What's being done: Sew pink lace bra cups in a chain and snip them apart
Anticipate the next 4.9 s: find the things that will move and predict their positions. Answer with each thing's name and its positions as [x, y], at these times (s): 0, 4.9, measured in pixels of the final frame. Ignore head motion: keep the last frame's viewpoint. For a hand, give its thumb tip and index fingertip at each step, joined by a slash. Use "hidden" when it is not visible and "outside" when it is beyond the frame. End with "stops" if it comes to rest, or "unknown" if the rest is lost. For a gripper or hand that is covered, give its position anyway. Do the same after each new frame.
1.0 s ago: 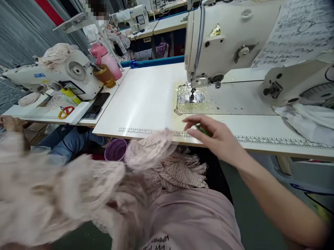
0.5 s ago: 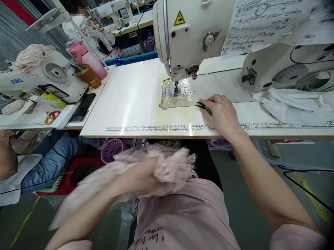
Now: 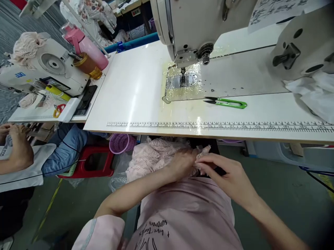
bundle of pink lace pieces: [159, 158] [164, 167]
left hand: [196, 164]/[197, 157] [166, 159]/[167, 149]
right hand: [201, 166]/[196, 164] [173, 202]/[165, 188]

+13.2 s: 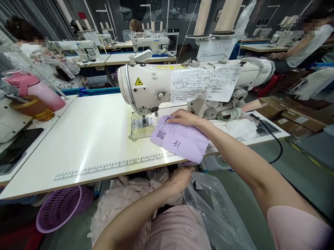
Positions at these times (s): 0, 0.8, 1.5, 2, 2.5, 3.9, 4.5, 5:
bundle of pink lace pieces: [130, 198] [130, 198] [130, 198] [130, 198] [130, 198] [264, 239] [254, 202] [254, 202]
clear plastic bag: [217, 208] [216, 211] [215, 213] [241, 232] outside [242, 242] [232, 220] [227, 197]
right hand: [167, 122]/[174, 125] [206, 182]/[199, 177] [228, 203]/[226, 190] [300, 225]/[291, 201] [299, 208]/[282, 193] [311, 221]/[289, 204] [288, 206]/[284, 211] [222, 175]/[221, 165]

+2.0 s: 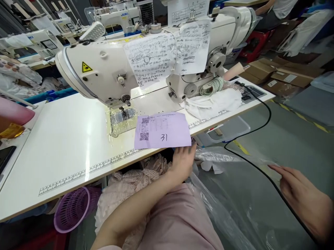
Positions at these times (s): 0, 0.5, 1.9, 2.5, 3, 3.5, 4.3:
bundle of pink lace pieces: [128, 194] [128, 194] [250, 199] [236, 171] stops
clear plastic bag: [235, 194] [250, 212] [236, 201] [227, 186] [221, 170] stops
smartphone: hidden hidden hidden hidden hidden [197, 110] [207, 109]
white cloth: [214, 103] [214, 103] [214, 103] [214, 103] [214, 103] [229, 97] [238, 95]
left hand: [190, 161]/[197, 144] [194, 200]/[200, 189] [230, 179]/[224, 174] [202, 191]/[205, 186] [191, 169]/[202, 159] [179, 144]/[177, 128] [207, 118]/[195, 104]
right hand: [284, 179]/[275, 161] [283, 164]/[268, 154] [294, 173]/[275, 162] [273, 164]/[271, 169] [206, 152]/[203, 143] [207, 106]/[203, 105] [221, 97]/[214, 98]

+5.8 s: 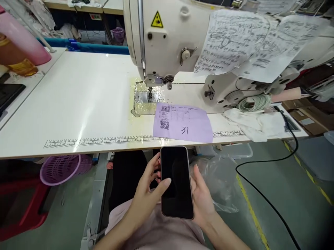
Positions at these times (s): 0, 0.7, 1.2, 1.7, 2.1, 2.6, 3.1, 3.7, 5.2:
smartphone: [176, 182] [170, 180] [170, 183] [169, 185] [170, 187] [170, 189] [172, 187] [174, 145] [172, 107]
left hand: [167, 176]/[160, 154] [158, 168]/[158, 153] [158, 167]/[157, 153] [165, 170]/[157, 156] [165, 169]/[158, 157] [168, 170]/[161, 156] [164, 164]/[164, 157] [175, 191]/[144, 140] [175, 149]/[133, 92]
right hand: [190, 164]/[169, 167] [181, 165]/[167, 167] [182, 166]/[165, 169] [176, 180]/[167, 168] [177, 194]/[169, 172] unknown

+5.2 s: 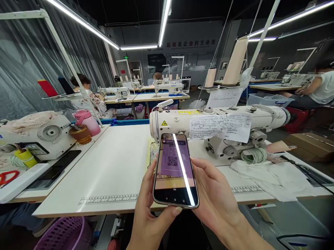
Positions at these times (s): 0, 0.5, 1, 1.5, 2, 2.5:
smartphone: [175, 170] [174, 166] [175, 165] [175, 162] stops
left hand: [178, 199]/[155, 162] [177, 192]/[156, 158] [177, 188]/[157, 157] [178, 186]/[157, 156] stops
right hand: [188, 158]/[172, 150] [187, 153]/[171, 146] [187, 151]/[172, 145] [187, 150]/[173, 145] stops

